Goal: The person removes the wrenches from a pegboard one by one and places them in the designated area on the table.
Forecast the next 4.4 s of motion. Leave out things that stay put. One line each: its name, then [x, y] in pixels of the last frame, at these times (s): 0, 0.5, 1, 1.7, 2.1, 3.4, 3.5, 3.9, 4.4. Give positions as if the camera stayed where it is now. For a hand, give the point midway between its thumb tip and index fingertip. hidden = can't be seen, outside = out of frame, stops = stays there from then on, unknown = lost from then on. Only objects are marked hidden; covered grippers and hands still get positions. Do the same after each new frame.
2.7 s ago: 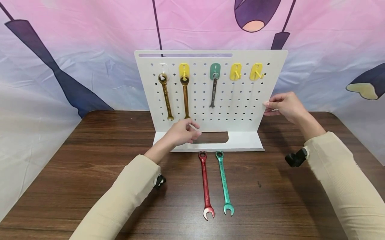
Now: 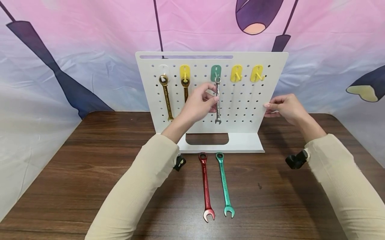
small silver wrench: [218, 100] [219, 101] [219, 101] [222, 98] [218, 104] [198, 140] [197, 142] [193, 155] [192, 162]
left hand: [214, 95] [215, 95] [215, 93] [218, 90] [213, 97] [193, 132] [192, 135] [187, 147] [187, 155]

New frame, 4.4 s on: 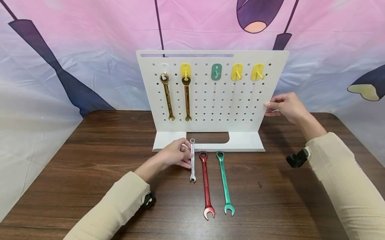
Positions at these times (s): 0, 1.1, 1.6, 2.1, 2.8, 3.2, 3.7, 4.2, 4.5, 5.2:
small silver wrench: [192, 161] [191, 172] stops
left hand: [187, 153] [185, 164] [185, 165] [183, 164] [183, 159] [180, 144] [180, 128] [180, 112] [181, 106] [183, 100]

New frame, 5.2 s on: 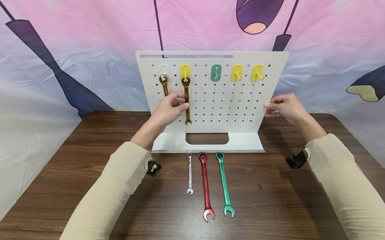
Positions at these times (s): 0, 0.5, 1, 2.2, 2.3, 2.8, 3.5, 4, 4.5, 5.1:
gold wrench: [187, 101] [187, 105] [187, 106] [187, 107] [187, 107] [188, 109] [186, 107] [185, 118] [180, 133] [178, 149]
left hand: [183, 101] [182, 103] [182, 105] [182, 104] [182, 104] [184, 104] [181, 103] [181, 114] [175, 127] [171, 143]

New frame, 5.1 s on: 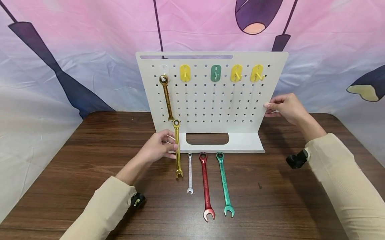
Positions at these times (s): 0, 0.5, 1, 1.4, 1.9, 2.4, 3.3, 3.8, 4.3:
gold wrench: [178, 149] [176, 158] [175, 167] [175, 174] [174, 180] stops
left hand: [172, 143] [170, 152] [170, 161] [170, 167] [170, 173] [169, 175] [167, 175] [166, 172] [162, 156]

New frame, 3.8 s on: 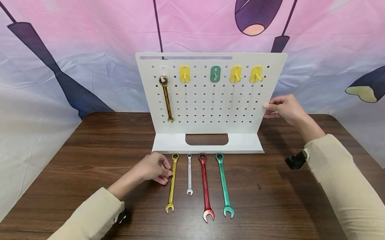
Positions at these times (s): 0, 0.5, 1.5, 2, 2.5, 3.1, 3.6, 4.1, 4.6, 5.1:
gold wrench: [167, 99] [167, 99] [167, 99] [167, 99] [167, 99] [167, 100] [167, 103] [167, 106] [167, 107] [167, 109]
left hand: [165, 173] [161, 157] [156, 128] [158, 112] [160, 101] [161, 96] [160, 98] stops

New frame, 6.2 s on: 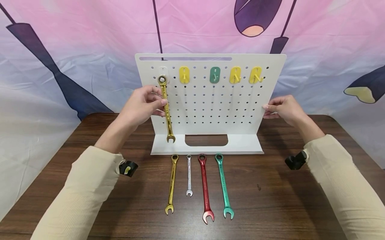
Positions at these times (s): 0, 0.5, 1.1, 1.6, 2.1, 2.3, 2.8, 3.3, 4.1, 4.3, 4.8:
gold wrench: [167, 109] [167, 111] [167, 125] [164, 139] [162, 151] [162, 155] [159, 165] [158, 173] [156, 182] stops
left hand: [161, 100] [162, 101] [161, 114] [157, 129] [156, 140] [156, 144] [154, 154] [154, 162] [153, 171] stops

